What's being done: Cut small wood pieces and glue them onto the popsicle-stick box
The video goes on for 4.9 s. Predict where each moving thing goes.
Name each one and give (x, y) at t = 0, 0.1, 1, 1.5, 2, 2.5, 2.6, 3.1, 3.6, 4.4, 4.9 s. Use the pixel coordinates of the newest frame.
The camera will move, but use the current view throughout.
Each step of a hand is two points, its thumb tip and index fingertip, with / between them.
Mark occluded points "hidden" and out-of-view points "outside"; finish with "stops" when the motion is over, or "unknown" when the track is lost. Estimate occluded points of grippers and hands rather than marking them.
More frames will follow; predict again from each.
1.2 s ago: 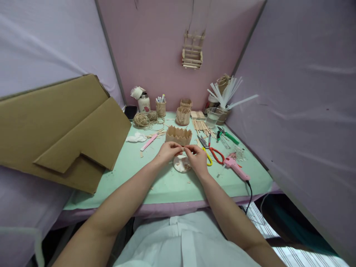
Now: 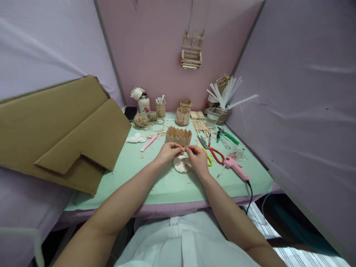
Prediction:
right hand: (187, 148)/(185, 147) (188, 148)/(186, 147) (187, 149)/(186, 151) (187, 149)/(186, 153) (187, 149)/(187, 153) (188, 151)/(188, 154) (187, 151)/(188, 154) (188, 149)/(186, 152) (188, 149)/(187, 150) (188, 150)/(186, 151) (190, 148)/(188, 148)

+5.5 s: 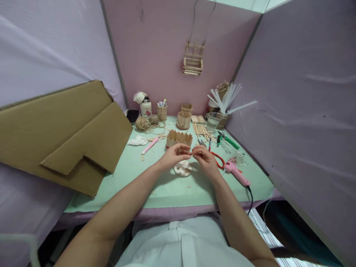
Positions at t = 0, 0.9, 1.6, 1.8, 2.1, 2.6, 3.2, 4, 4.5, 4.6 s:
small wood piece: (191, 151) (189, 158) (189, 158) (189, 158) (188, 155) (181, 147) (186, 149) stops
left hand: (191, 157)/(190, 149) (192, 159)/(188, 157) (189, 157)/(186, 158) (190, 159)/(187, 158) (189, 157)/(188, 154) (181, 146)/(182, 144) (183, 147)/(185, 146) (188, 149)/(187, 150) stops
right hand: (194, 154)/(192, 155) (191, 159)/(192, 159) (190, 159)/(190, 159) (190, 160)/(189, 160) (193, 158)/(190, 155) (237, 166)/(238, 164) (191, 153)/(190, 151) stops

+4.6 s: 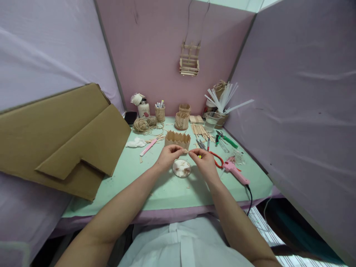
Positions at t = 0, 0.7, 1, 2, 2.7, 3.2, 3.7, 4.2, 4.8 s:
pink hot glue gun: (234, 170) (234, 170) (234, 170) (233, 169) (230, 163) (220, 171) (220, 172) (220, 172) (238, 166)
small wood piece: (186, 151) (187, 152) (188, 153) hidden hidden (186, 168) (187, 169) (187, 169) (183, 163)
left hand: (187, 150)/(185, 152) (188, 151)/(186, 153) (188, 153)/(186, 154) (181, 157)/(185, 156) (179, 170)/(185, 170) (180, 172)/(186, 172) (180, 174)/(187, 173) (181, 173)/(185, 172) (177, 157)/(178, 158)
right hand: (190, 152)/(190, 153) (192, 154)/(191, 155) (193, 155)/(192, 157) (234, 176)/(238, 172) (233, 166)/(225, 173) (224, 172)/(217, 186) (224, 174)/(218, 186) (223, 173)/(218, 186) (236, 169)/(242, 175)

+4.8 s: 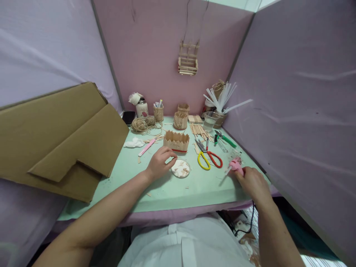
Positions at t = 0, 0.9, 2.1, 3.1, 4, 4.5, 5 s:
pink hot glue gun: (236, 166) (235, 173) stops
small wood piece: (182, 163) (177, 156) (186, 145) (185, 140) stops
left hand: (175, 158)/(177, 158) (176, 158)/(174, 160) (174, 150)/(167, 129) (175, 147)/(170, 136) stops
right hand: (235, 169)/(241, 175) (179, 157)/(179, 159) (186, 145)/(185, 146) (186, 139)/(185, 140) stops

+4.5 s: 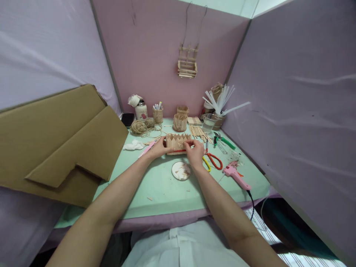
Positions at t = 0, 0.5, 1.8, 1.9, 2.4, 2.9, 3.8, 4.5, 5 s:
left hand: (176, 150)/(170, 138) (176, 150)/(170, 138) (176, 150)/(171, 138) (176, 150)/(171, 138) (176, 150)/(171, 138) (175, 150)/(170, 139) (173, 150)/(170, 133) (165, 144)/(164, 134) (165, 145)/(162, 136)
right hand: (186, 142)/(186, 143) (186, 142)/(185, 143) (186, 142)/(195, 137) (186, 141)/(195, 137) (185, 143)/(194, 137) (185, 143)/(193, 138) (207, 136)/(210, 132) (196, 152)/(197, 150) (196, 151)/(196, 154)

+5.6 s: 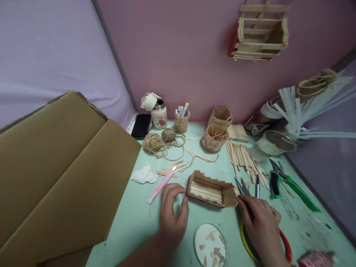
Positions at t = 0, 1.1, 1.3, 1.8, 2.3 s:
red and yellow scissors: (253, 215) (253, 215) (250, 210) (262, 214) (320, 243)
left hand: (184, 200)/(185, 193) (163, 181)/(162, 174) (165, 180)/(164, 175) (166, 179)/(165, 174) (167, 181)/(168, 176)
right hand: (238, 202)/(237, 199) (306, 262)/(302, 250) (269, 241)/(270, 234) (277, 237)/(284, 234) (306, 256)/(312, 259)

